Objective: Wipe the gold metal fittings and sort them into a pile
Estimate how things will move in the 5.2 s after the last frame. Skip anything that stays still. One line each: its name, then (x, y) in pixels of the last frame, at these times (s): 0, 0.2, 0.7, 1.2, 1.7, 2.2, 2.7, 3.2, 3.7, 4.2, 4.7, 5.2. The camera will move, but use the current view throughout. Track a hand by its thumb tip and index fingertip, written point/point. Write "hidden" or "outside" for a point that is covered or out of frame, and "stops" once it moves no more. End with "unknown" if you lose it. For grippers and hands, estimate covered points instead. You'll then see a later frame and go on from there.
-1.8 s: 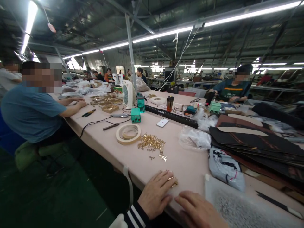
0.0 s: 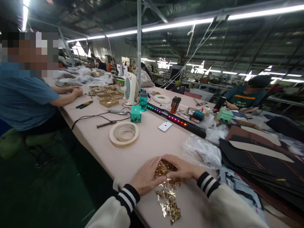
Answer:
large pile of gold metal fittings: (165, 171) (176, 187) (185, 192) (185, 179) (191, 175) stops
small bunch of gold metal fittings: hidden hidden hidden hidden hidden (144, 166) (139, 168) (139, 167) (139, 167) (142, 165) (137, 160) (133, 155)
left hand: (165, 180)/(162, 158) (180, 194)/(176, 169) (161, 202)/(166, 186) (153, 190)/(146, 166) (139, 181)/(141, 164) (140, 182)/(140, 169) (137, 179)/(133, 163) (137, 179)/(135, 165) (137, 178)/(135, 165) (145, 172)/(141, 154) (138, 151)/(140, 148) (153, 190)/(158, 168)
right hand: (167, 179)/(159, 159) (180, 194)/(172, 168) outside/(162, 203) (176, 200)/(175, 179) (144, 219)/(139, 185) (151, 173)/(146, 168) (143, 163)/(139, 162) (155, 168)/(152, 159) (153, 172)/(150, 163) (142, 171)/(141, 161) (160, 180)/(155, 166) (171, 207)/(167, 187)

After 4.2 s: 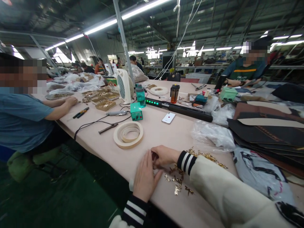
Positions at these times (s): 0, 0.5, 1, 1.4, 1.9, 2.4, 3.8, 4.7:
small bunch of gold metal fittings: (154, 162) (148, 158) (142, 154) (142, 154) (142, 154) (141, 154) (147, 153) (147, 153)
left hand: (158, 169)/(151, 151) (146, 149)/(148, 146) (171, 186)/(171, 163) (180, 197)/(177, 170) (182, 183)/(184, 178) (156, 156)/(158, 157) (172, 190)/(168, 168) (169, 190)/(161, 165)
right hand: (156, 168)/(152, 159) (176, 174)/(168, 161) (194, 199)/(184, 179) (191, 195)/(180, 172) (190, 189)/(180, 175) (190, 190)/(180, 175) (200, 188)/(189, 176) (192, 191)/(181, 171)

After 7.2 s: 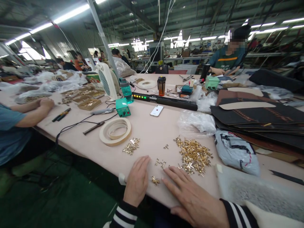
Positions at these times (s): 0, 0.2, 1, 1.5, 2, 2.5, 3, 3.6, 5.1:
left hand: (144, 170)/(151, 158) (142, 170)/(150, 158) (154, 184)/(154, 183) (157, 179)/(156, 180) (155, 167)/(154, 169) (167, 167)/(168, 163) (158, 156)/(160, 157) (144, 139)/(146, 136) (164, 174)/(158, 155)
right hand: (176, 213)/(161, 180) (180, 184)/(172, 163) (176, 176)/(174, 170) (176, 170)/(176, 172) (178, 175)/(174, 168) (169, 167)/(168, 166) (176, 159)/(172, 158) (177, 158)/(173, 158) (176, 169)/(174, 164)

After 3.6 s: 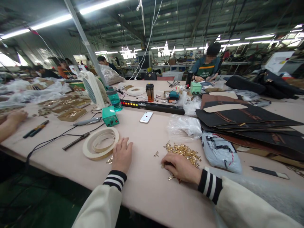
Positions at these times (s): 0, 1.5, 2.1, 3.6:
small bunch of gold metal fittings: (112, 158) (118, 156) stops
left hand: (133, 149)/(135, 146) (154, 187)/(147, 166) (152, 187)/(150, 168) (137, 182)/(133, 161)
right hand: (166, 167)/(162, 166) (165, 179)/(164, 174) (162, 172)/(163, 174) (167, 174)/(168, 178)

